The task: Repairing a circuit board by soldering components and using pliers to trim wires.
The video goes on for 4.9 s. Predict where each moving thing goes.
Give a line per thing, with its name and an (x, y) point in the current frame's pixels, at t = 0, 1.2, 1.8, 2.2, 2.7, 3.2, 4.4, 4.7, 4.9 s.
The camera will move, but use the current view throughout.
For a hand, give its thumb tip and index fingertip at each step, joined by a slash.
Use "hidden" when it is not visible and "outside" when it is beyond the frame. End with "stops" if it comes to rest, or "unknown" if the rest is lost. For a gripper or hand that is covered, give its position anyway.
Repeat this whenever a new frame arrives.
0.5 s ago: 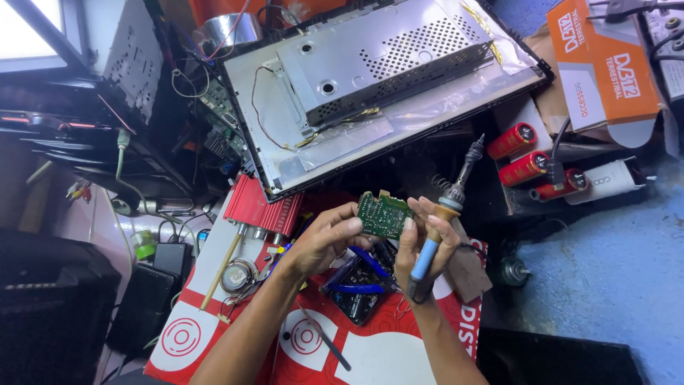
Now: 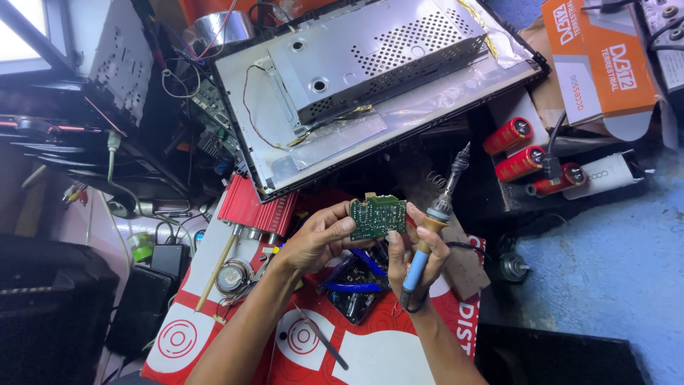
small green circuit board: (377, 218) (364, 226) (363, 228) (361, 229) (347, 217) (342, 213) stops
soldering iron with blue and orange handle: (433, 225) (417, 229) (414, 230) (412, 230) (425, 255) (412, 268) (390, 279) (389, 286) (383, 289)
left hand: (357, 219)/(369, 221) (356, 201)/(369, 213) (356, 203)/(367, 219) (359, 206)/(360, 222) (329, 186)/(357, 201) (321, 183)/(337, 207) (322, 183)/(304, 217) (325, 186)/(316, 218) (323, 186)/(305, 217)
right hand: (391, 231)/(416, 231) (378, 240)/(400, 237) (372, 240)/(395, 238) (372, 241)/(393, 240) (435, 277)/(438, 262) (433, 284)/(428, 270) (388, 290)/(396, 283) (386, 295)/(395, 292) (381, 299)/(388, 297)

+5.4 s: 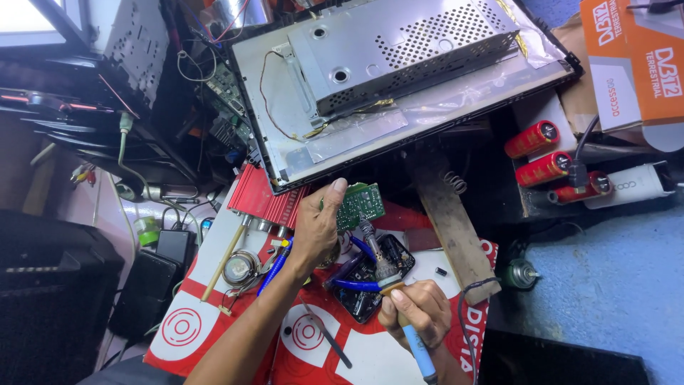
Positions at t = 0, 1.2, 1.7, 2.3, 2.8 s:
soldering iron with blue and orange handle: (393, 288) (401, 289) (409, 285) (414, 281) (406, 287)
left hand: (342, 183)/(325, 212) (342, 180)/(368, 191) stops
right hand: (386, 298)/(394, 297) (402, 302)/(406, 296) (414, 298)/(420, 291) (419, 295)/(423, 288) (406, 299)/(413, 293)

